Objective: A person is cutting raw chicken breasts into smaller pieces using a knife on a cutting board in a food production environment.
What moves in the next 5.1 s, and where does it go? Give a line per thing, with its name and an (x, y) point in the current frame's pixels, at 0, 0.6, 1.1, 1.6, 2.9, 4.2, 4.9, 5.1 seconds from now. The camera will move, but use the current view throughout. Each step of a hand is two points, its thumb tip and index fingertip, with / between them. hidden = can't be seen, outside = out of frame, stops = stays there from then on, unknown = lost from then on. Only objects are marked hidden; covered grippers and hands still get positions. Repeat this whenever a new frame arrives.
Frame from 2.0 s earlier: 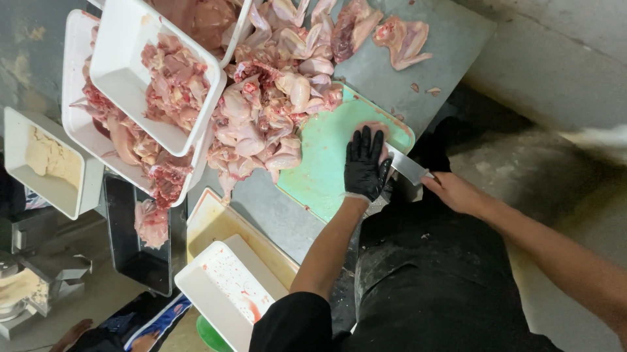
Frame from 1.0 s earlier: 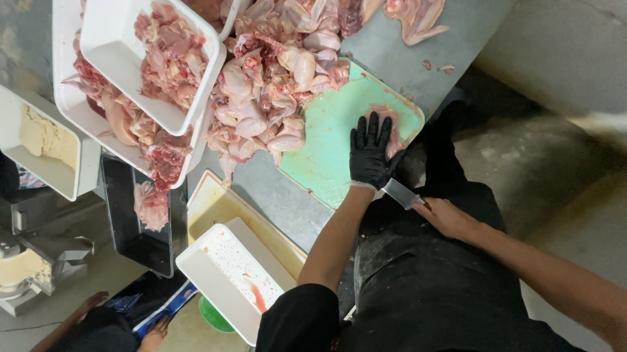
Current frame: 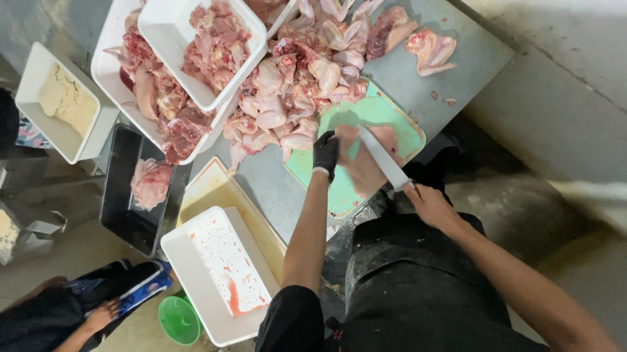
large kitchen knife: (390, 168) (386, 201) (391, 203) (423, 165) (417, 161) (406, 172) (396, 199) (397, 213)
raw chicken breast: (382, 152) (382, 152) (382, 152) (383, 146) (390, 142) stops
thin chicken breast slice: (353, 158) (324, 145) (156, 173) (151, 179) stops
left hand: (335, 139)/(338, 133) (312, 146)/(307, 141) (139, 193)/(134, 183) (374, 169)/(372, 146) (402, 157)/(395, 129) (404, 161)/(392, 128) (404, 162)/(391, 128) (397, 156)/(389, 128)
right hand: (406, 185)/(418, 205) (403, 214)/(424, 230) (411, 219)/(424, 234) (439, 191)/(448, 209) (427, 170)/(435, 194) (412, 172)/(427, 190) (404, 207)/(420, 225) (409, 225)/(428, 240)

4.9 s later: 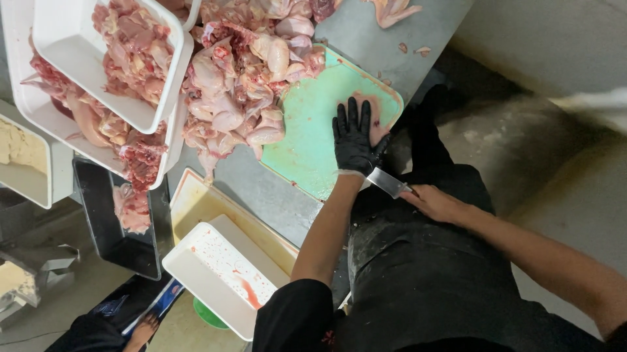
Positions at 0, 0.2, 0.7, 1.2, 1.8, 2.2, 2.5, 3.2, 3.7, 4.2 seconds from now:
large kitchen knife: (387, 183) (392, 198) (390, 196) (351, 161) (416, 136) (438, 99) (400, 148) (376, 171) (387, 173) (372, 148)
raw chicken breast: (368, 117) (368, 117) (356, 131) (359, 132) (360, 133) (381, 122) (312, 149) (309, 157) (176, 206) (125, 214)
left hand: (389, 135)/(367, 101) (380, 130)/(365, 101) (314, 125)/(313, 115) (288, 150)/(288, 145) (343, 139)/(324, 112) (377, 118)/(374, 96) (299, 154)/(283, 150) (291, 164)/(279, 163) (163, 218)/(148, 220) (315, 151)/(303, 138)
right hand: (397, 190)/(418, 206) (406, 208)/(428, 220) (417, 204)/(436, 213) (365, 173)/(385, 181) (429, 165)/(439, 180) (456, 132)/(456, 155) (420, 169)/(435, 177) (398, 191)/(417, 178) (415, 192)/(434, 192) (397, 170)/(412, 181)

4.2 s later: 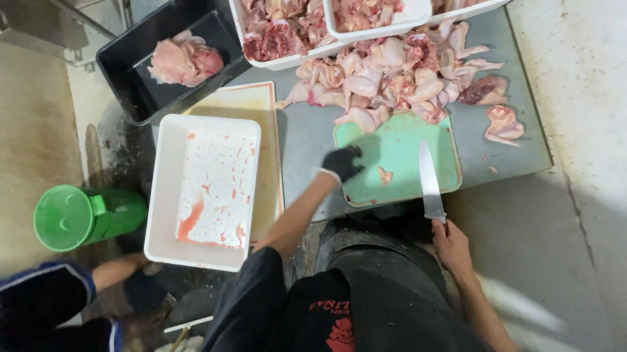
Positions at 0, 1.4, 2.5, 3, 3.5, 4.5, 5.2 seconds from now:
large kitchen knife: (431, 194) (455, 195) (475, 198) (454, 210) (455, 212) (418, 192) (387, 182)
raw chicken breast with dark red patch: hidden hidden (450, 138) (420, 172) (415, 169) (415, 168) (420, 159)
left hand: (364, 168)/(360, 154) (433, 74)/(431, 53) (434, 122)/(429, 116) (394, 191)/(402, 179) (400, 172)/(399, 168) (391, 156)/(391, 149) (386, 154)/(385, 148)
right hand: (437, 220)/(435, 236) (455, 224)/(451, 238) (480, 223)/(472, 234) (456, 236)/(455, 245) (456, 240)/(457, 251) (421, 215)/(420, 231) (394, 198)/(398, 213)

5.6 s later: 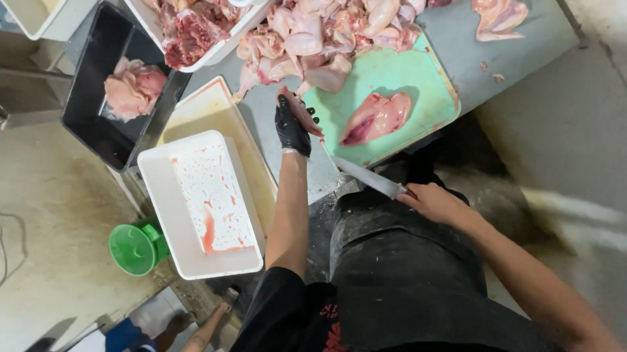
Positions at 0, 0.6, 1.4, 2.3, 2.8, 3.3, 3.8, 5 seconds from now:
large kitchen knife: (380, 184) (389, 146) (375, 144) (392, 167) (425, 163) (422, 152) (466, 131) (431, 140)
raw chicken breast with dark red patch: (377, 117) (377, 117) (377, 117) (377, 117) (377, 117) (377, 117) (395, 96) (388, 115)
narrow chicken tenderloin strip: (301, 112) (348, 130) (349, 125) (349, 125) (336, 137) (125, 95) hidden hidden
left hand: (291, 97)/(289, 90) (354, 141)/(333, 121) (362, 130)/(338, 111) (360, 130)/(338, 110) (330, 131)/(314, 120) (196, 87)/(176, 84) (421, 109)/(420, 77) (395, 95)/(402, 83)
right hand: (397, 193)/(415, 200) (403, 166)/(417, 176) (386, 157)/(397, 174) (407, 182)/(420, 186) (445, 186)/(460, 190) (441, 178)/(448, 186) (468, 164)/(465, 183) (445, 170)/(450, 183)

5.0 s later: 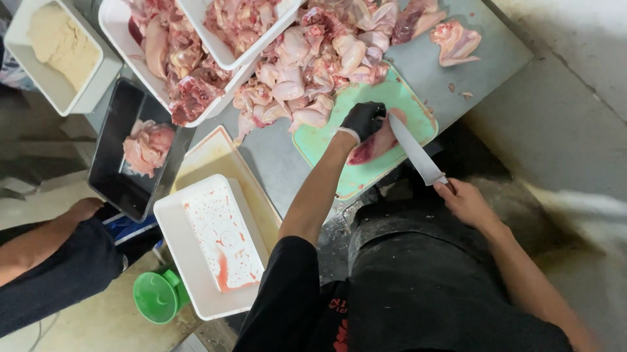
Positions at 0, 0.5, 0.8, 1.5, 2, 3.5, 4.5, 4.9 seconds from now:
large kitchen knife: (419, 158) (395, 140) (415, 160) (399, 177) (418, 136) (427, 155) (410, 164) (410, 192)
raw chicken breast with dark red patch: (378, 140) (400, 132) stops
left hand: (381, 121)/(387, 110) (370, 120)/(373, 116) (350, 120)/(352, 117) (273, 56)/(275, 52) (359, 107)/(358, 83) (410, 140)/(415, 113) (417, 143)/(414, 111) (401, 137)/(402, 108)
right hand: (436, 184)/(445, 196) (413, 161)/(417, 176) (435, 177)/(442, 191) (424, 191)/(439, 201) (434, 158)/(441, 172) (439, 164)/(449, 185) (416, 168)/(424, 187) (427, 204)/(438, 222)

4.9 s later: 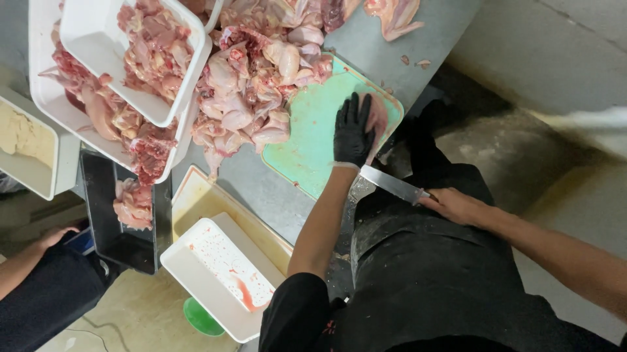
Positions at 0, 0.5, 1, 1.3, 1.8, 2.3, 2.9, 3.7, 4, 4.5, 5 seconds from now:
large kitchen knife: (397, 187) (389, 162) (375, 169) (388, 191) (399, 143) (420, 126) (393, 90) (389, 130) (386, 141) (390, 179) (391, 174)
thin chicken breast slice: hidden (328, 133) (320, 136) (237, 164) (134, 199) stops
left hand: (376, 125)/(367, 97) (303, 130)/(295, 124) (297, 143)/(288, 140) (216, 182)/(207, 181) (245, 168)/(230, 158) (380, 125)/(378, 100) (385, 125)/(380, 96) (385, 126)/(379, 96) (390, 131)/(382, 98) (383, 129)/(376, 97) (314, 113)/(308, 108)
right hand: (417, 196)/(434, 211) (410, 175)/(430, 189) (390, 177)/(409, 181) (412, 203)/(424, 202) (425, 162)/(434, 175) (440, 151)/(447, 163) (399, 110)/(413, 131) (394, 133)/(413, 150) (387, 143)/(407, 159) (406, 191)/(422, 205) (414, 186)/(430, 199)

